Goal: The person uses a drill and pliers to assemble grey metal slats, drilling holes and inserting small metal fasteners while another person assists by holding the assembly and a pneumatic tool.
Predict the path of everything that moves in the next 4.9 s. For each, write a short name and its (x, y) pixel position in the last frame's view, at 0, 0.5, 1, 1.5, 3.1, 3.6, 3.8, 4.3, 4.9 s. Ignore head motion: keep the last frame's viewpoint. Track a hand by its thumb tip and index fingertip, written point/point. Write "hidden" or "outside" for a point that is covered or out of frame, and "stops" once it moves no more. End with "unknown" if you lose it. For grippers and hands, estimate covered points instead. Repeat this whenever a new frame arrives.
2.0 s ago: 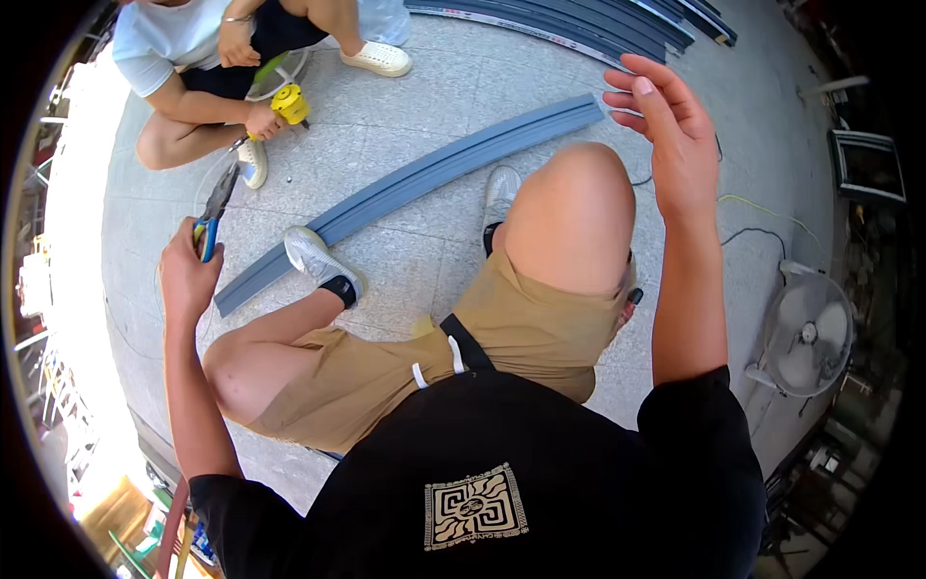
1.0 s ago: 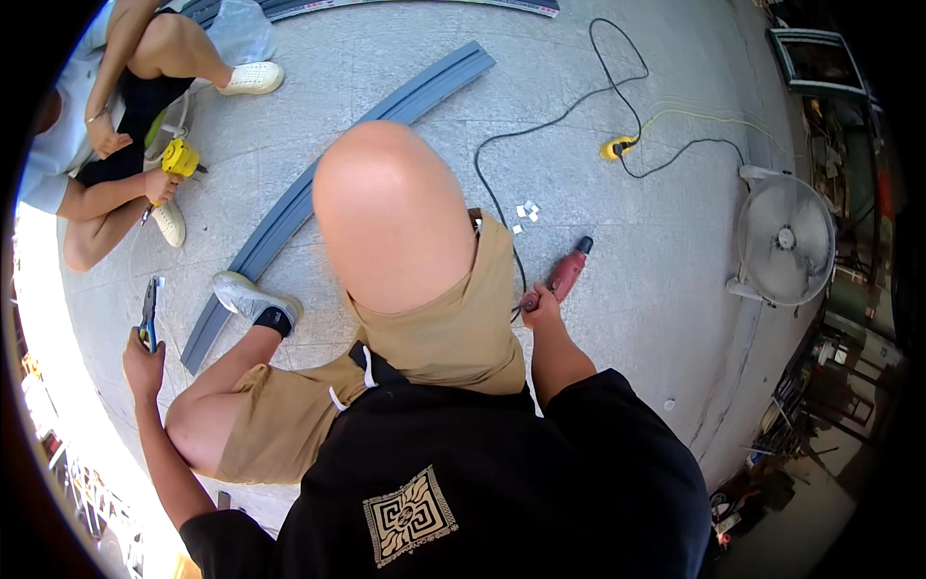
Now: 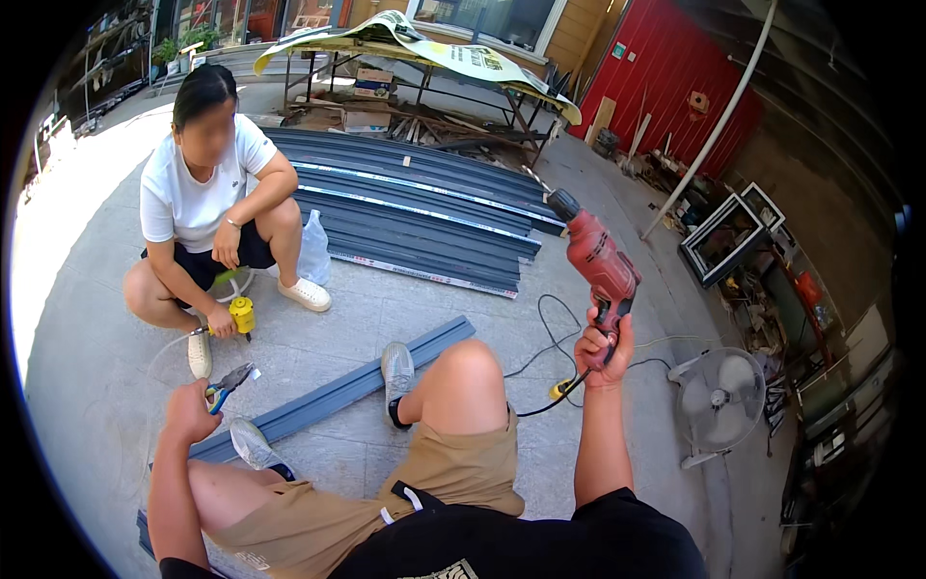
blue and yellow pliers: (226, 386) (210, 404) (254, 414) (277, 416) stops
red electric drill: (600, 261) (578, 201) (387, 242) (375, 328) (372, 388) (372, 390) (371, 390) (371, 392) (352, 403)
small square metal clip: (256, 373) (236, 394) (277, 406) (297, 409) stops
left hand: (218, 413)/(207, 398) (194, 427)/(188, 413) (237, 433)/(236, 419) (261, 428)/(261, 417) stops
right hand: (629, 314)/(598, 293) (578, 270)/(546, 227) (403, 285)/(405, 262) (369, 352)/(375, 345) (359, 384)/(361, 368) (359, 385)/(359, 366) (360, 385)/(359, 367) (358, 390)/(358, 374) (343, 401)/(345, 387)

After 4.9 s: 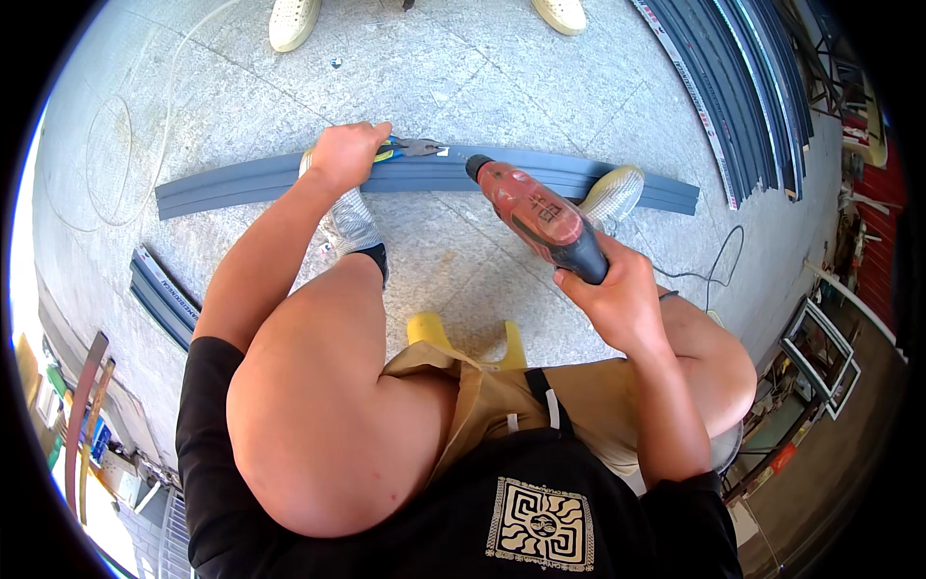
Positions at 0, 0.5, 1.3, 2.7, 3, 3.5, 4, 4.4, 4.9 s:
blue and yellow pliers: (401, 148) (403, 148) (406, 149) (409, 148) (414, 144) (420, 142) stops
red electric drill: (535, 213) (513, 205) (508, 204) (500, 195) (494, 186) (483, 176) stops
left hand: (363, 149)/(374, 136) (364, 149)/(375, 138) (367, 149)/(377, 138) (376, 146)/(382, 136) (380, 144)/(385, 135) (382, 144)/(389, 133) (390, 138)/(395, 130) stops
right hand: (564, 275)/(572, 236) (542, 256)/(550, 219) (535, 251)/(544, 218) (530, 243)/(540, 204) (529, 227)/(536, 157) (532, 215)/(515, 150) (534, 214)/(511, 150) (538, 214)/(514, 150) (543, 216)/(522, 151)

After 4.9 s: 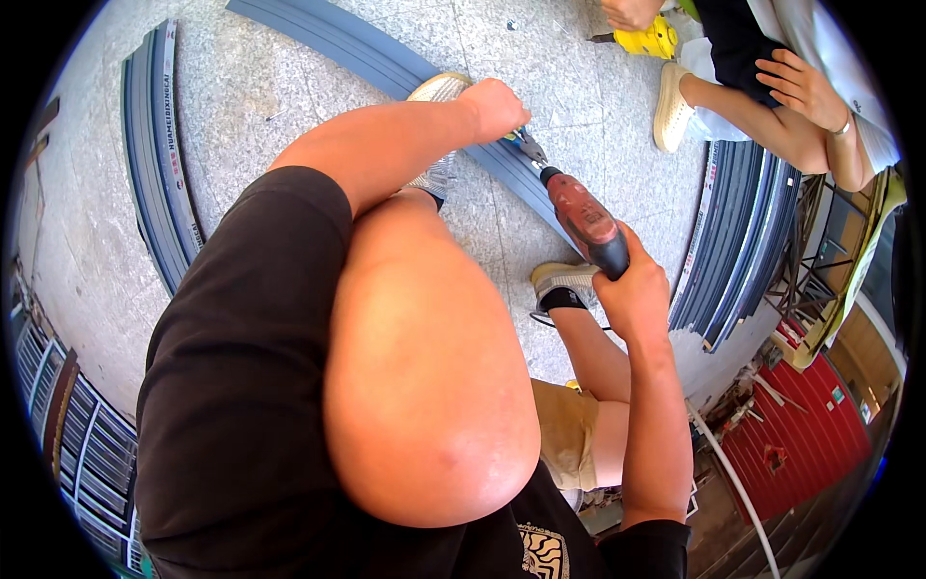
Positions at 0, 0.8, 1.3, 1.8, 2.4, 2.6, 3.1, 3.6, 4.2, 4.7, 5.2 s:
blue and yellow pliers: (525, 142) (509, 140) (518, 139) (520, 141) (518, 142) (513, 142) (506, 139) (510, 139) stops
red electric drill: (583, 217) (566, 232) (585, 221) (587, 216) (581, 223) (571, 229) (563, 234) (576, 228) stops
right hand: (604, 272)/(618, 219) (583, 289)/(601, 235) (605, 274)/(619, 222) (609, 271)/(620, 219) (599, 277)/(615, 225) (591, 281)/(608, 231) (579, 290)/(597, 239) (589, 284)/(608, 232) (597, 277)/(615, 229) (593, 276)/(614, 228) unknown

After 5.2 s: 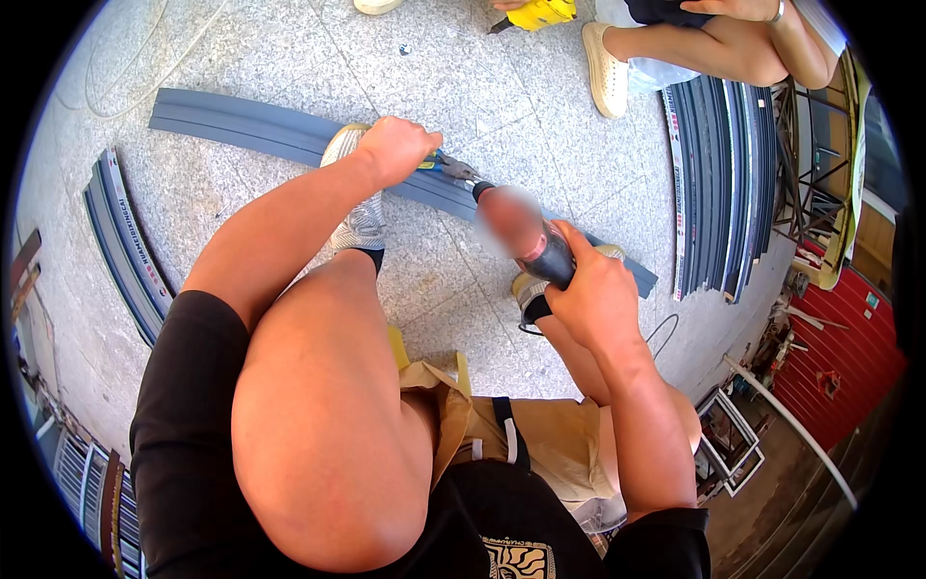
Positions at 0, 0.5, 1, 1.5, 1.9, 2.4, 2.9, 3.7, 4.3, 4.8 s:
blue and yellow pliers: (444, 164) (444, 164) (441, 165) (441, 165) (431, 165) (425, 160) (428, 164) hidden hidden (446, 171)
red electric drill: (522, 232) (523, 231) (520, 232) (548, 261) (523, 335) (518, 343) stops
left hand: (413, 150)/(423, 143) (415, 149)/(423, 142) (411, 149)/(419, 142) (409, 151)/(420, 143) (398, 150)/(411, 144) (393, 146)/(406, 141) (395, 148)/(408, 142) (403, 177)/(420, 171) (416, 155)/(430, 139) (382, 134)/(400, 117)

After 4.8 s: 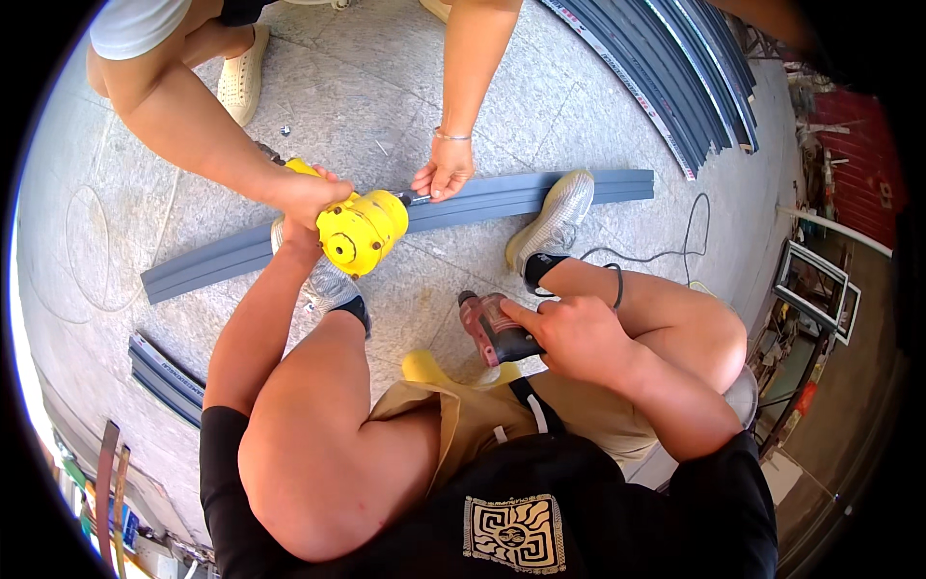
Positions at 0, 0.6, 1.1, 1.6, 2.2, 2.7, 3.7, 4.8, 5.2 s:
blue and yellow pliers: (391, 195) (378, 197) (376, 198) (375, 196) hidden hidden (179, 298) (73, 405) (101, 404)
red electric drill: (495, 327) (495, 328) (496, 329) (495, 330) (496, 329) (497, 334) (508, 344) (535, 339) (534, 352)
left hand: (320, 201)/(324, 179) (301, 183)/(318, 165) (308, 182)/(317, 170) (329, 208)/(332, 187) (346, 215)/(342, 204) (348, 203)/(342, 186) (203, 339)/(199, 302) (77, 378)/(44, 325) (130, 396)/(86, 336)
right hand: (544, 335)/(513, 302) (540, 334)/(512, 303) (546, 335)/(512, 302) (546, 335)/(513, 301) (542, 335)/(513, 303) (537, 336)/(514, 308) (543, 337)/(530, 324) (558, 330)/(547, 319) (547, 340)/(542, 333)

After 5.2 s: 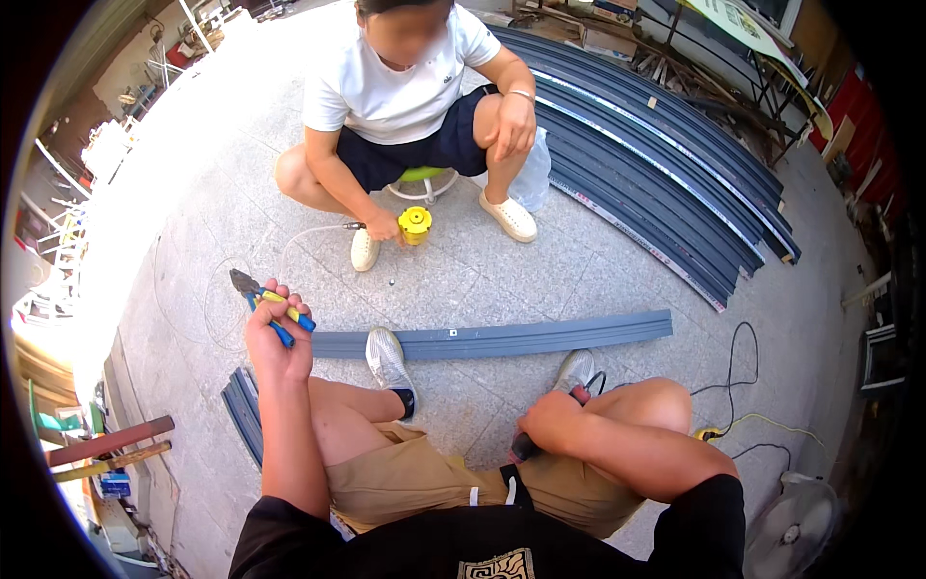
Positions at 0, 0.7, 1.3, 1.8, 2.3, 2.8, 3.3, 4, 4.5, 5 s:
blue and yellow pliers: (262, 298) (288, 299) (290, 302) (290, 304) (300, 301) (303, 302) (308, 298) (305, 286) (258, 289) (269, 293)
red electric drill: (528, 441) (534, 429) (535, 435) (533, 436) (535, 435) (535, 435) (536, 429) (684, 340) (669, 444) (647, 489)
left hand: (281, 301)/(273, 278) (304, 305)/(299, 283) (304, 305)/(303, 285) (303, 305)/(303, 287) (313, 302)/(313, 285) (315, 305)/(317, 287) (317, 299)/(323, 283) (313, 288)/(320, 267) (268, 278)/(276, 267) (269, 273)/(262, 271)
right hand: (539, 430)/(539, 428) (541, 422)/(537, 418) (542, 425)/(539, 422) (543, 425)/(535, 422) (545, 425)/(535, 420) (549, 425)/(539, 420) (553, 420)/(541, 416) (700, 367)/(704, 320) (671, 458)/(662, 455) (641, 497)/(635, 489)

